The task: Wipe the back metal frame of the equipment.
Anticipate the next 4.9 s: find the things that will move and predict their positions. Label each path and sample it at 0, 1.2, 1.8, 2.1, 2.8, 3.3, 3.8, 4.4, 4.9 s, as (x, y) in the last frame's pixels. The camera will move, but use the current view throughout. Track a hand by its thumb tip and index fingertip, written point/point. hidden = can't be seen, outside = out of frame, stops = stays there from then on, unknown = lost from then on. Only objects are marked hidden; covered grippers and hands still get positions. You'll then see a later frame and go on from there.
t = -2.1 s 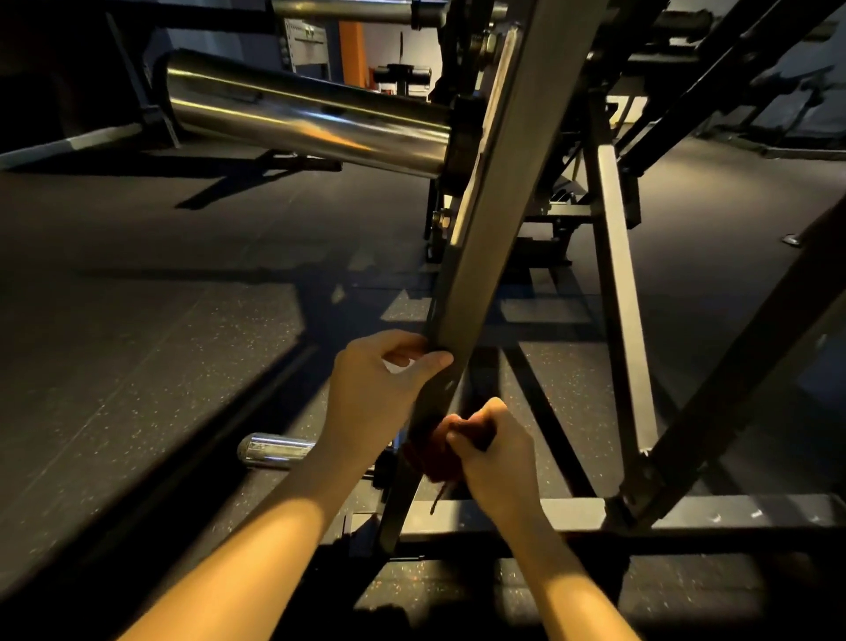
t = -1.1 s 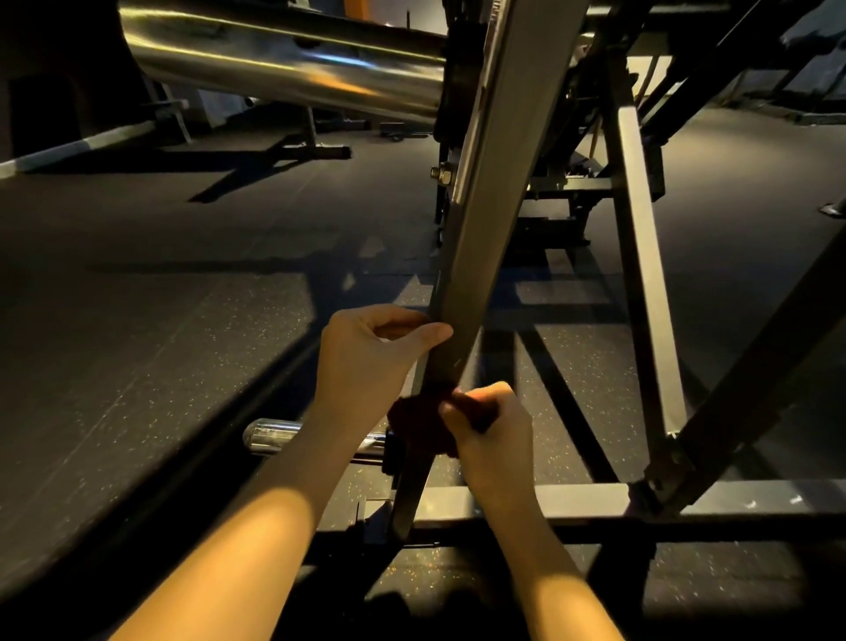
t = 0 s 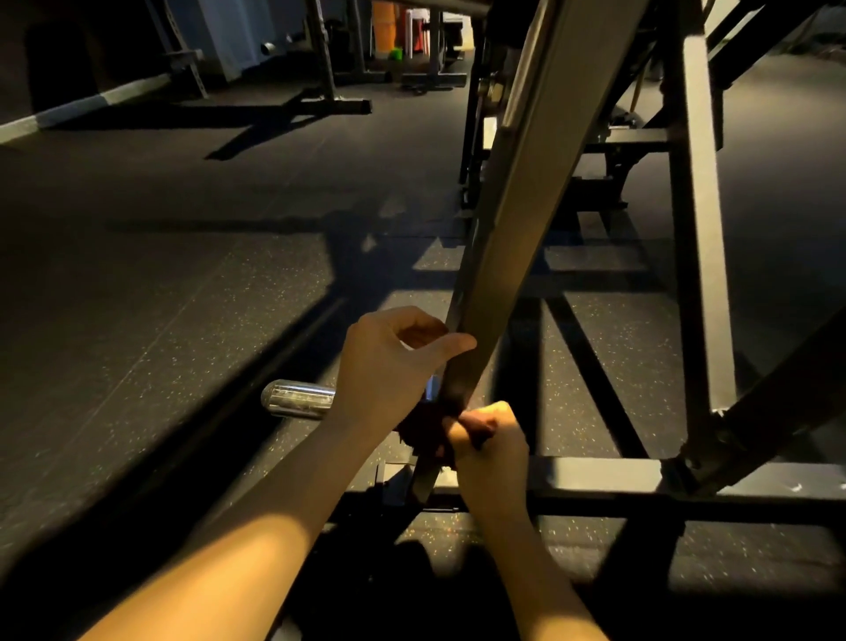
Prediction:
red cleaning cloth: (431, 428) (424, 460) (469, 476) (438, 496) (464, 424) (449, 471) (472, 504) (471, 460) (600, 465)
left hand: (465, 334)/(452, 332) (458, 362)/(444, 367) (450, 384)/(434, 380) (450, 395)/(432, 384) (452, 382)/(441, 383) (451, 423)/(441, 418) (450, 412)/(431, 423) (449, 461)/(442, 462) (493, 519)/(477, 477)
right hand: (454, 420)/(459, 428) (450, 447)/(448, 457) (482, 480)/(495, 479) (439, 496)/(439, 490) (486, 416)/(481, 403) (445, 479)/(439, 479) (482, 503)/(480, 498) (464, 503)/(452, 480) (600, 504)/(591, 482)

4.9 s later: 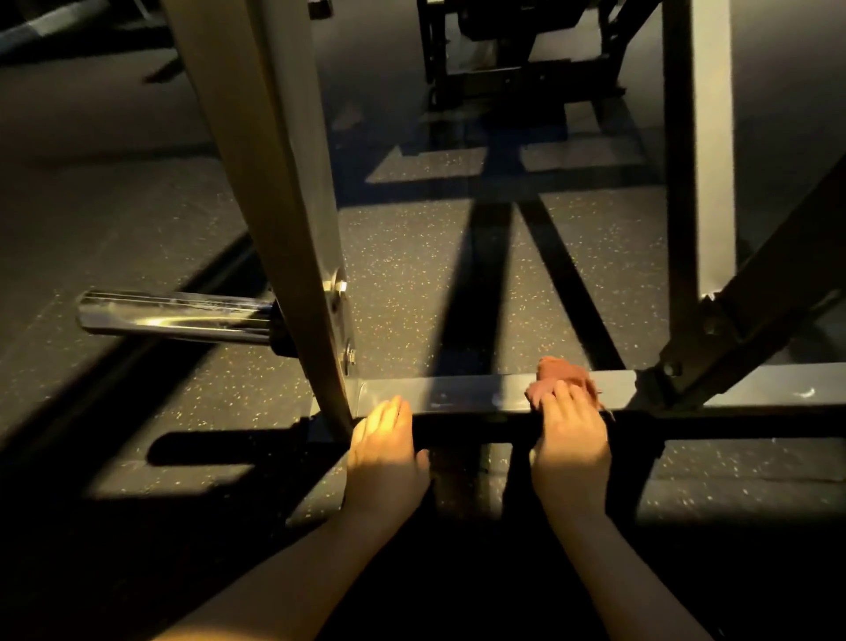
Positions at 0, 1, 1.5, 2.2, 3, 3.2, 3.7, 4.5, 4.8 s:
red cleaning cloth: (559, 379) (577, 378) (478, 387) (567, 375) (464, 382) (567, 373) (438, 385) (369, 326) (353, 188)
left hand: (424, 449)/(406, 402) (431, 431)/(400, 403) (419, 438)/(398, 405) (428, 438)/(401, 398) (424, 425)/(401, 411) (426, 426)/(401, 407) (406, 426)/(390, 407) (293, 242)/(233, 201) (269, 191)/(242, 140)
right hand: (556, 425)/(548, 400) (577, 435)/(569, 404) (501, 442)/(482, 410) (577, 431)/(561, 400) (467, 437)/(464, 402) (568, 415)/(556, 376) (448, 385)/(450, 366) (382, 313)/(365, 335) (326, 208)/(311, 211)

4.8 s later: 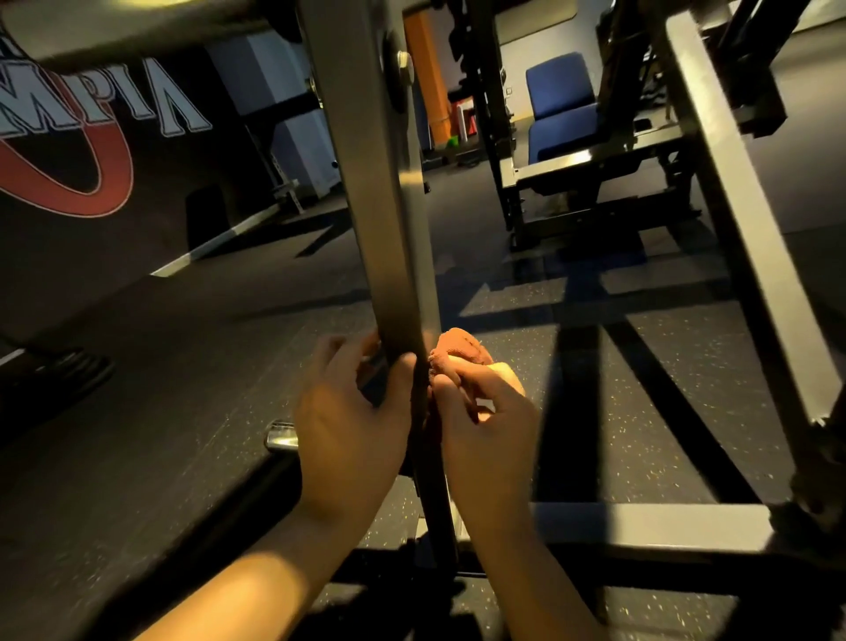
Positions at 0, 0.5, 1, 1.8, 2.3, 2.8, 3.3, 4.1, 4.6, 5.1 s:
red cleaning cloth: (459, 353) (450, 317) (450, 372) (440, 345) (420, 147) outside outside hidden hidden hidden
left hand: (409, 361)/(394, 332) (400, 355)/(404, 335) (399, 344)/(408, 337) (395, 293)/(391, 289) (355, 65)/(359, 77) (353, 32)/(367, 80) outside unknown
right hand: (442, 368)/(431, 368) (455, 341)/(440, 345) (454, 365)/(439, 387) (445, 330)/(438, 344) (430, 122)/(409, 137) outside outside unknown

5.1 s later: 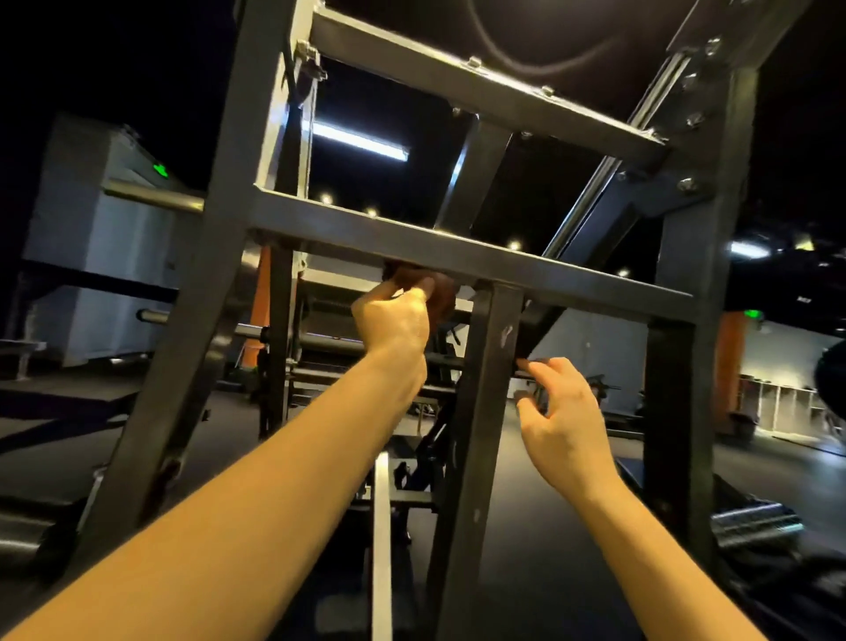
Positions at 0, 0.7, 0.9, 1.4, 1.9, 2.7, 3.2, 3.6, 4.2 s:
red cleaning cloth: (426, 288) (451, 447) (468, 341) (460, 379) (459, 397) (445, 499) (451, 481) (421, 615) (428, 602)
left hand: (432, 281)/(416, 284) (457, 447)/(467, 439) (473, 344)/(478, 333) (460, 389)/(467, 377) (463, 401)/(470, 379) (448, 488)/(458, 478) (450, 478)/(459, 466) (428, 602)/(437, 604) (428, 599)/(436, 593)
right hand: (516, 390)/(508, 366) (510, 393)/(490, 385) (514, 402)/(494, 383) (504, 411)/(486, 390) (510, 421)/(497, 395) (488, 487)/(474, 471) (487, 491)/(481, 447) (483, 500)/(492, 456) (485, 625)/(475, 618)

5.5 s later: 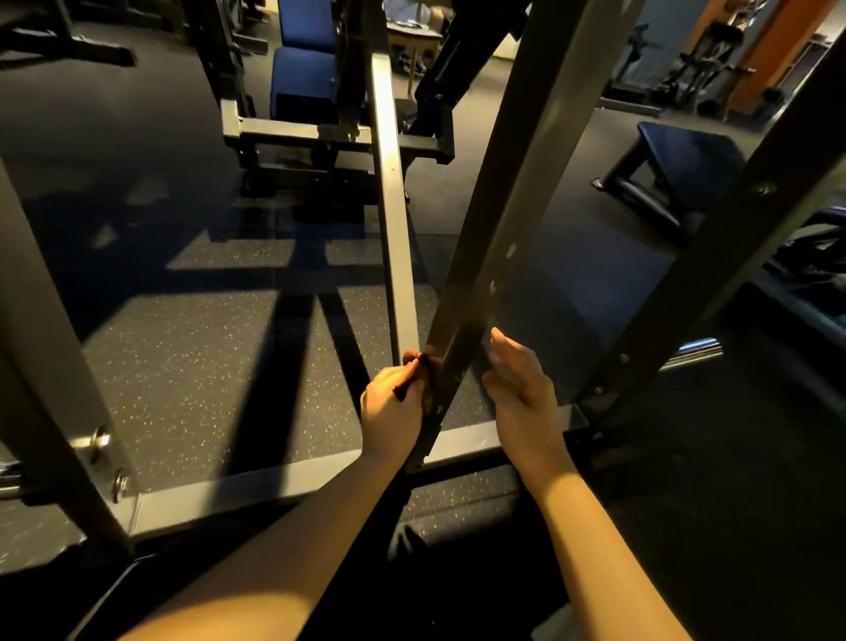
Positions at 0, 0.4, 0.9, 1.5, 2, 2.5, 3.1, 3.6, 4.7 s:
red cleaning cloth: (422, 381) (420, 474) (432, 483) (421, 488) (416, 464) (432, 422) (429, 437) (429, 416) (446, 405)
left hand: (415, 373)/(429, 375) (417, 468)/(420, 451) (438, 490)/(430, 469) (403, 484)/(402, 474) (417, 407)/(407, 385) (429, 377)/(426, 365) (432, 374)/(431, 355) (434, 369)/(435, 359) (442, 358)/(446, 353)
right hand: (485, 369)/(481, 341) (452, 476)/(449, 460) (447, 489)/(440, 475) (431, 486)/(436, 477) (429, 451)/(428, 459) (448, 411)/(446, 410) (440, 428)/(431, 430) (449, 402)/(446, 403) (469, 381)/(462, 384)

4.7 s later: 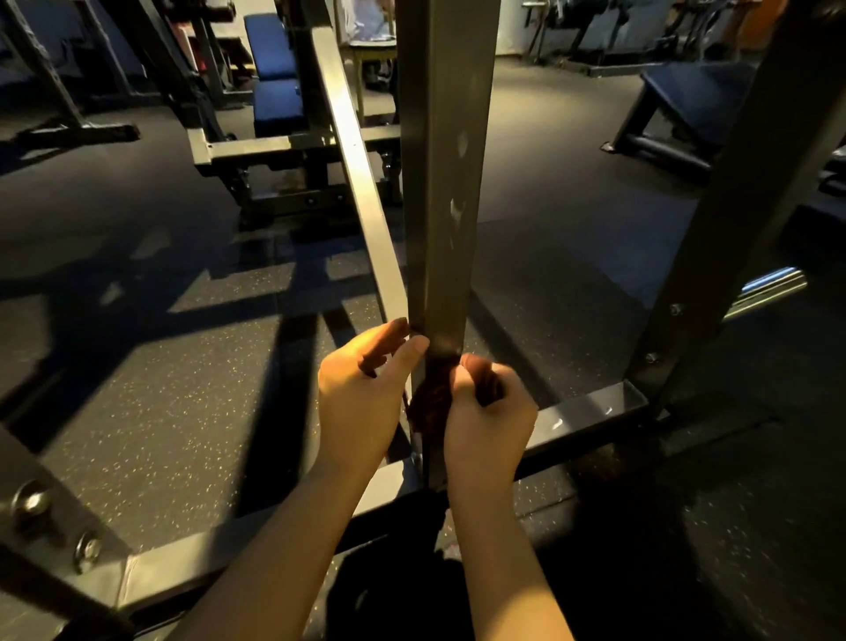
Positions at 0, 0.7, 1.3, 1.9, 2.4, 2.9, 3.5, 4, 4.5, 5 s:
red cleaning cloth: (444, 395) (443, 408) (444, 398) (445, 287) (430, 143) (440, 143) (463, 251) (507, 202) (481, 7) (473, 39)
left hand: (422, 332)/(421, 323) (419, 329)/(413, 316) (412, 324)/(409, 308) (414, 153)/(405, 103) (419, 49)/outside (413, 31)/outside (417, 31)/outside (417, 23)/outside (413, 16)/outside (409, 18)/outside
right hand: (469, 359)/(460, 365) (462, 374)/(450, 385) (462, 367)/(455, 372) (461, 249)/(468, 235) (456, 104)/(456, 70) (454, 99)/(456, 45) (462, 220)/(459, 198) (534, 156)/(554, 116) outside (484, 46)/outside

